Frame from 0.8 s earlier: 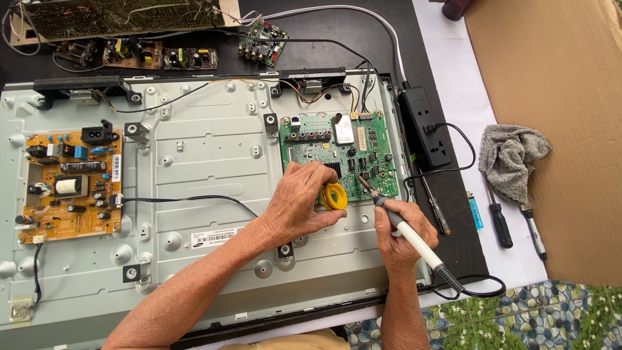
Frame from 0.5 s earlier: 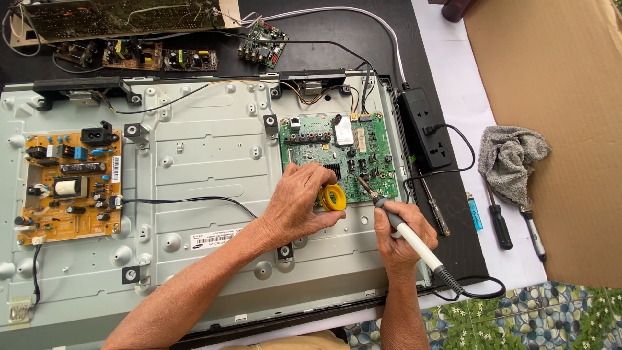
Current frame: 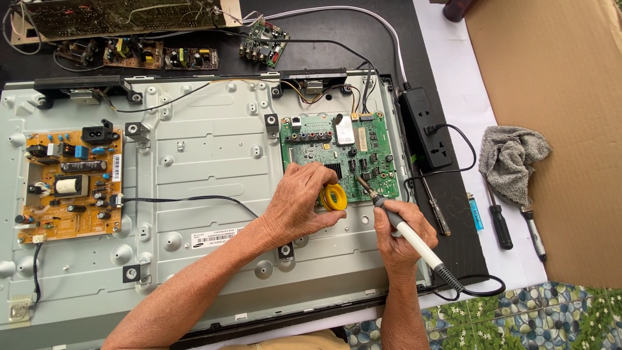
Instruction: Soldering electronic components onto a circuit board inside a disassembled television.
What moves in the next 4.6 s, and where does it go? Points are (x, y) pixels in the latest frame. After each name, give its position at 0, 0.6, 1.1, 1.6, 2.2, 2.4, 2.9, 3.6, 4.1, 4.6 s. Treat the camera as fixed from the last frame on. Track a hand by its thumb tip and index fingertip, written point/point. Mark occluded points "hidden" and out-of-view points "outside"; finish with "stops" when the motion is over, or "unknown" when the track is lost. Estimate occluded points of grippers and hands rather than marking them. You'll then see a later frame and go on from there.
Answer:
yellow solder spool: (333, 197) (332, 196) (332, 196) (332, 197) (317, 178) (316, 179) (316, 180) (316, 180) (314, 179) (312, 172)
white and grey soldering iron: (408, 233) (408, 233) (407, 232) (406, 233) (402, 229) (399, 222) (395, 213) (392, 212) (397, 210) (419, 208)
left hand: (339, 211)/(336, 184) (338, 211)/(335, 183) (338, 211)/(335, 183) (339, 211)/(335, 182) (325, 190)/(316, 159) (324, 191)/(316, 159) (324, 192)/(316, 159) (324, 192)/(316, 160) (322, 191)/(315, 160) (318, 184)/(306, 160)
right hand: (378, 205)/(386, 204) (377, 207)/(386, 205) (376, 207)/(385, 205) (376, 207)/(385, 205) (371, 201)/(380, 199) (369, 197)/(379, 195) (361, 190)/(370, 186) (361, 190)/(368, 186) (365, 190)/(374, 185) (386, 187)/(396, 180)

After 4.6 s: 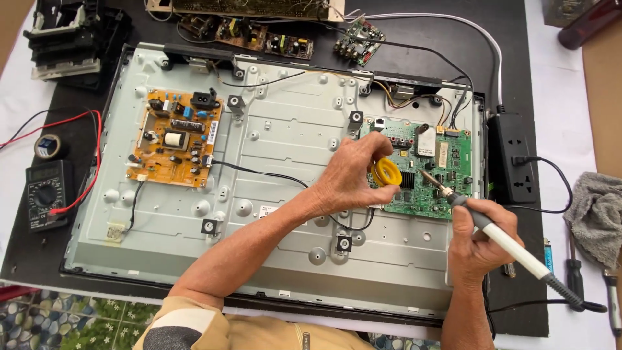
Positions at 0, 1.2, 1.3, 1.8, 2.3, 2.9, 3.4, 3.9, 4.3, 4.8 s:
yellow solder spool: (387, 172) (374, 154) (375, 155) (379, 160) stops
white and grey soldering iron: (496, 233) (466, 200) (465, 200) (462, 200) (460, 199) stops
left hand: (390, 186)/(385, 160) (384, 167)/(374, 139) (386, 170)/(375, 141) (391, 176)/(380, 147) stops
right hand: (461, 204)/(474, 200) (434, 173)/(444, 172) (433, 174)/(444, 173) (431, 175)/(441, 172) (430, 173)/(439, 170) stops

